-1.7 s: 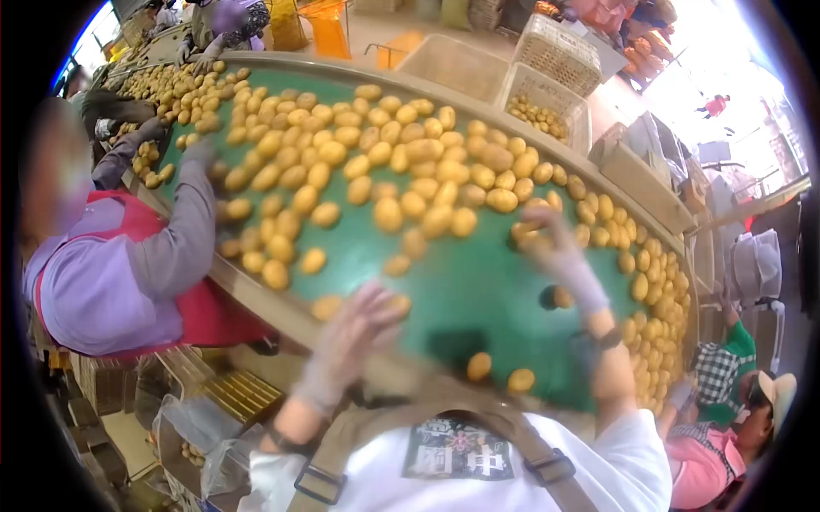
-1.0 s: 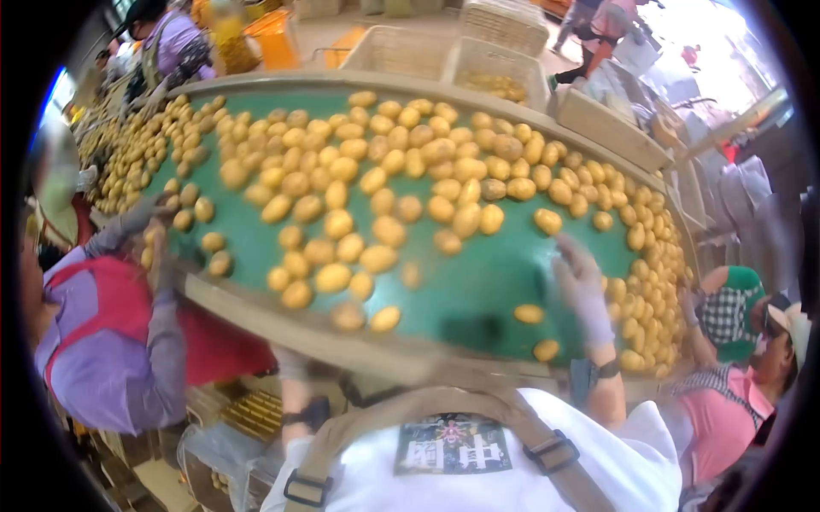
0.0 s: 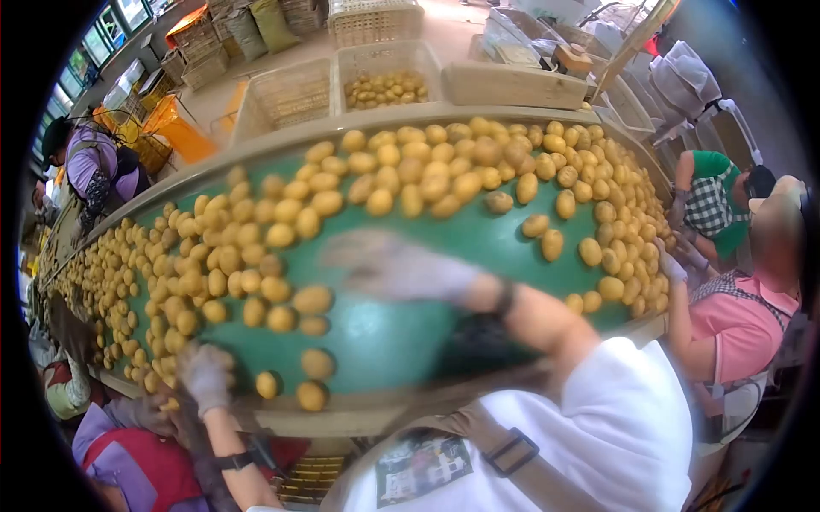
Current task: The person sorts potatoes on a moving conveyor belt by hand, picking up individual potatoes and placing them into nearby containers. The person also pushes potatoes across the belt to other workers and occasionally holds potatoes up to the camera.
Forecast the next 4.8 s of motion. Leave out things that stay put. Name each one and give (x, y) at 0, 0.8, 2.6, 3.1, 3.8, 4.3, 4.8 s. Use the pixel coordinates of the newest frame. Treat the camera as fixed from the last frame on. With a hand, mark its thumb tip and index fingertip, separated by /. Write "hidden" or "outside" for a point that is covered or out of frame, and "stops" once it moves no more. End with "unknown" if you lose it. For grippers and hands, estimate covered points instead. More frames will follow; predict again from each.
left hand: (216, 359)/(210, 354) (299, 345)/(298, 309) (141, 297)/(141, 271) (431, 165)/(431, 144) (158, 332)/(162, 326) (135, 367)/(133, 352) (159, 391)/(158, 376)
right hand: (353, 284)/(331, 261) (337, 308)/(317, 278) (541, 178)/(543, 174) (516, 181)/(520, 177) (146, 386)/(152, 357) (224, 329)/(233, 301) (247, 231)/(256, 207)

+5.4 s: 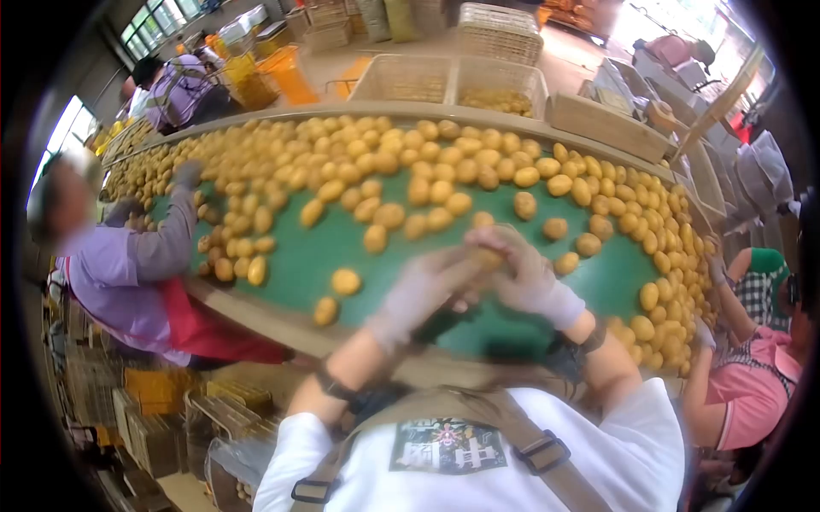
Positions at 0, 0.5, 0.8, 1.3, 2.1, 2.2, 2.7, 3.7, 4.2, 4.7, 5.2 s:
yellow potato: (487, 260) (454, 280) (740, 221) hidden hidden hidden hidden hidden hidden hidden hidden
small yellow potato: hidden hidden hidden hidden hidden hidden hidden (358, 298) (236, 370) (218, 313) hidden
left hand: (471, 267)/(477, 265) (443, 270)/(456, 265) (351, 293)/(357, 283) (449, 327)/(449, 307) (531, 338)/(548, 314) (516, 335)/(532, 315) (344, 272)/(356, 263) (334, 294)/(355, 271) (230, 351)/(239, 345) (215, 301)/(238, 265) (201, 324)/(213, 318)
right hand: (484, 270)/(481, 229) (443, 299)/(434, 265) (684, 213)/(700, 197) (592, 221)/(604, 205) (614, 196)/(622, 194) (600, 192)/(606, 190) (381, 181)/(387, 162) (439, 256)/(428, 220) (427, 200)/(434, 179) (233, 302)/(228, 266) (393, 266)/(415, 242)

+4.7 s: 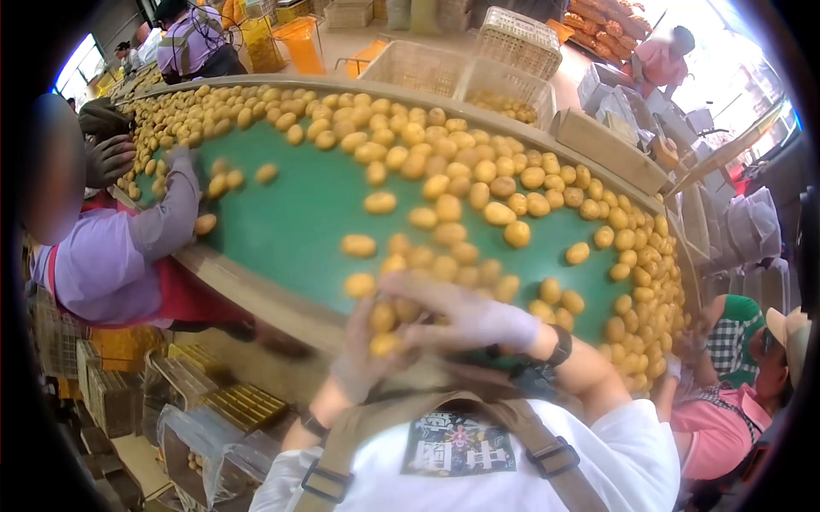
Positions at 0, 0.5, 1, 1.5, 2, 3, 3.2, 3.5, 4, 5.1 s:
yellow potato: hidden hidden hidden (348, 205) (705, 104) hidden hidden hidden hidden hidden
yellow potato: hidden hidden hidden hidden hidden hidden hidden hidden (376, 79) (187, 116)
left hand: (392, 333)/(403, 289) (240, 318)/(252, 310) (198, 244)/(198, 226) (320, 281)/(321, 276) (232, 222)/(235, 202) (213, 166)/(214, 159) (213, 129)/(217, 119) (244, 149)/(258, 133) (183, 133)/(187, 122) (177, 119)/(185, 123)
right hand: (416, 334)/(391, 289) (544, 300)/(554, 281) (433, 286)/(466, 258) (354, 212)/(351, 199) (598, 89)/(636, 65) (435, 78)/(455, 65) (368, 60)/(387, 58) (258, 87)/(268, 81) (366, 71)/(382, 66) (182, 133)/(187, 108)

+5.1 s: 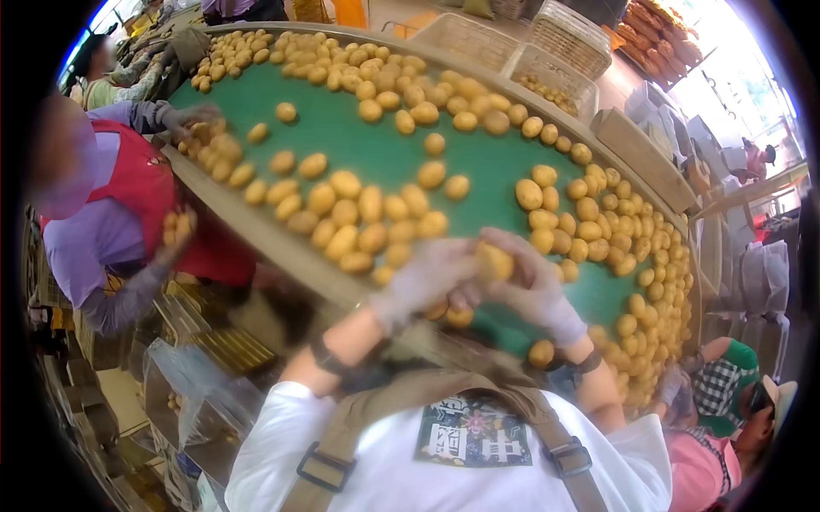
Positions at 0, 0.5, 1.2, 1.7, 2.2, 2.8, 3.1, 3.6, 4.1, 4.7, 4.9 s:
left hand: (479, 264)/(486, 271) (282, 223)/(300, 218) (352, 263)/(383, 254) (199, 157)/(205, 144) (270, 215)/(291, 189) (200, 149)/(204, 123) (216, 190)/(232, 161) (172, 163)/(187, 162) (158, 189)/(173, 188) (199, 183)/(214, 167) (210, 190)/(227, 184)
right hand: (489, 294)/(486, 240) (504, 256)/(522, 218) (504, 191)/(523, 193) (374, 83)/(388, 73) (461, 150)/(468, 137) (421, 94)/(425, 89) (411, 89)/(415, 91) (224, 119)/(246, 98) (299, 115)/(324, 104) (510, 165)/(526, 172) (456, 96)/(471, 102)

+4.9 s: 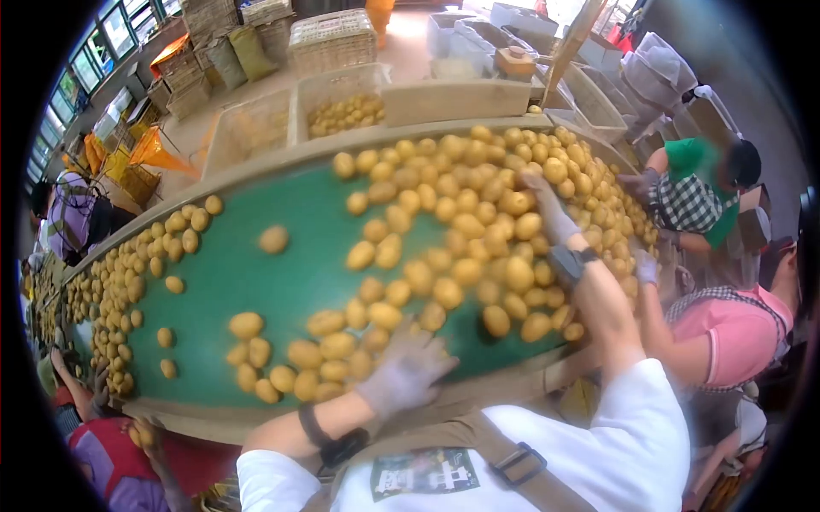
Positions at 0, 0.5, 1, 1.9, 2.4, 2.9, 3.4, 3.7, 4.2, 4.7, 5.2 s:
left hand: (433, 383)/(450, 362) (250, 359)/(252, 341) (190, 395)/(179, 371) (239, 419)/(247, 395) (225, 442)/(230, 425) (227, 400)/(202, 372) (370, 410)/(377, 379) (334, 369)/(340, 356) (225, 384)/(222, 372) (258, 399)/(250, 372) (252, 416)/(251, 394)
right hand: (527, 182)/(518, 176) (224, 287)/(222, 274) (462, 142)/(459, 126) (273, 391)/(250, 370) (503, 274)/(508, 250) (389, 308)/(392, 273) (481, 166)/(486, 151) (446, 200)/(453, 180) (383, 116)/(393, 84) (429, 178)/(435, 166) (172, 297)/(180, 268)

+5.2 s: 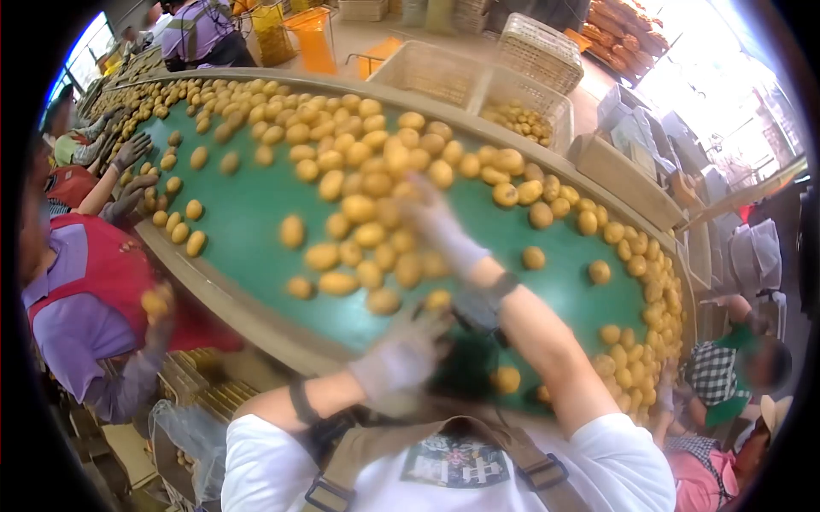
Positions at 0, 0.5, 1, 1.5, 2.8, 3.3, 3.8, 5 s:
large yellow potato: hidden hidden hidden (383, 152) (65, 159) hidden hidden hidden
left hand: (433, 361)/(448, 342) (251, 231)/(248, 218) (302, 317)/(306, 285) (249, 333)/(250, 301) (164, 286)/(169, 259) (144, 270)/(151, 246) (123, 236)/(131, 214) (119, 201)/(125, 180)
right hand: (403, 205)/(411, 181) (470, 203)/(470, 187) (345, 198)/(344, 186) (368, 156)/(374, 142) (85, 121)/(112, 58) (238, 198)/(249, 159) (439, 179)/(497, 187) (329, 123)/(349, 115)

